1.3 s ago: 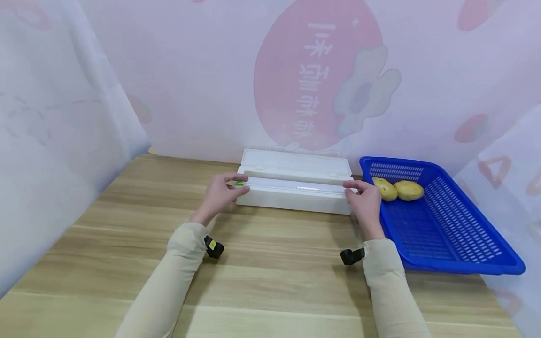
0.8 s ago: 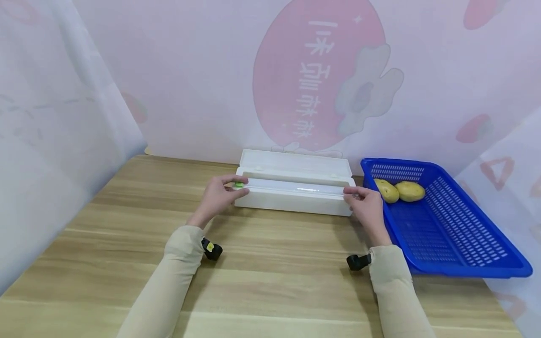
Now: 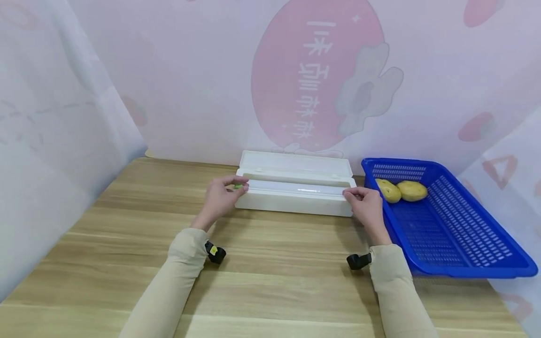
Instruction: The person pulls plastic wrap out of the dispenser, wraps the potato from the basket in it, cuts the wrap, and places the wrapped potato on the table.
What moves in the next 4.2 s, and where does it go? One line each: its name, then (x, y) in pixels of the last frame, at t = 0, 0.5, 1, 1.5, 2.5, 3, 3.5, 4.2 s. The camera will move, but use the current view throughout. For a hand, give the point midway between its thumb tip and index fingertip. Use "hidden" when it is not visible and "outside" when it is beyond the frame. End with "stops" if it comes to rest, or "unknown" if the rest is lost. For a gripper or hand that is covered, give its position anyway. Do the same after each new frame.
left hand: (239, 184) (240, 185) (240, 185) (240, 184) (243, 185) (239, 180) (236, 176) (233, 166)
right hand: (333, 192) (337, 188) (337, 188) (335, 190) (335, 190) (333, 189) (333, 184) (339, 174)

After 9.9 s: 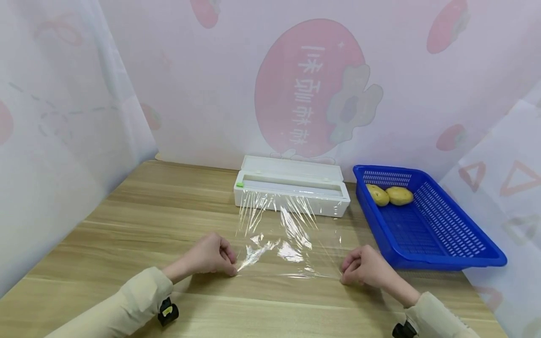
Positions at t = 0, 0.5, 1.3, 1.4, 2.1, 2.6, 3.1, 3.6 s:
right hand: (332, 274) (331, 271) (332, 274) (332, 274) (332, 262) (328, 243) (341, 213) (367, 175)

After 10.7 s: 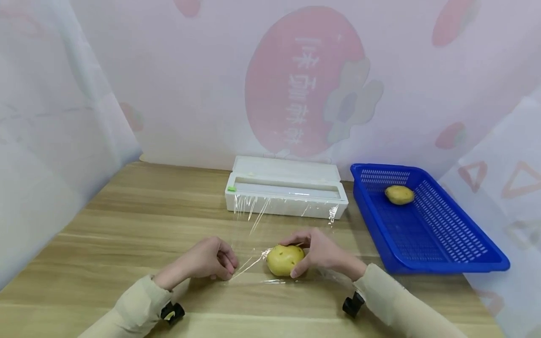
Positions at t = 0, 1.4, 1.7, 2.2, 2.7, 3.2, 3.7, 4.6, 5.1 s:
left hand: (224, 272) (223, 271) (225, 271) (226, 271) (222, 285) (221, 278) (221, 276) (229, 262) (271, 264)
right hand: (276, 259) (275, 259) (278, 260) (311, 266) (326, 284) (328, 283) (331, 284) (334, 282) (334, 280)

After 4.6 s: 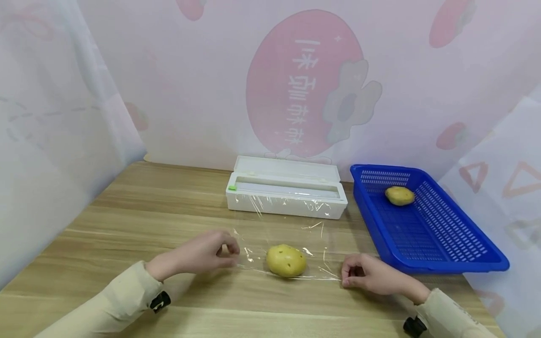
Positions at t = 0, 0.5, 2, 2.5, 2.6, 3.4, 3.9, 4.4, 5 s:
clear plastic wrap: (286, 238) (285, 236) (286, 229) (286, 226) (286, 225) (287, 221) (286, 220) (286, 216) (286, 213)
yellow potato: (286, 261) (287, 261) (287, 255) (288, 250) (287, 247) (288, 240) (287, 240) (287, 233) (285, 229)
left hand: (229, 260) (270, 262) (271, 250) (269, 243) (267, 238) (268, 242) (274, 238) (276, 230) (273, 223)
right hand: (333, 281) (333, 279) (280, 255) (281, 247) (280, 245) (279, 232) (279, 232) (283, 231) (280, 228)

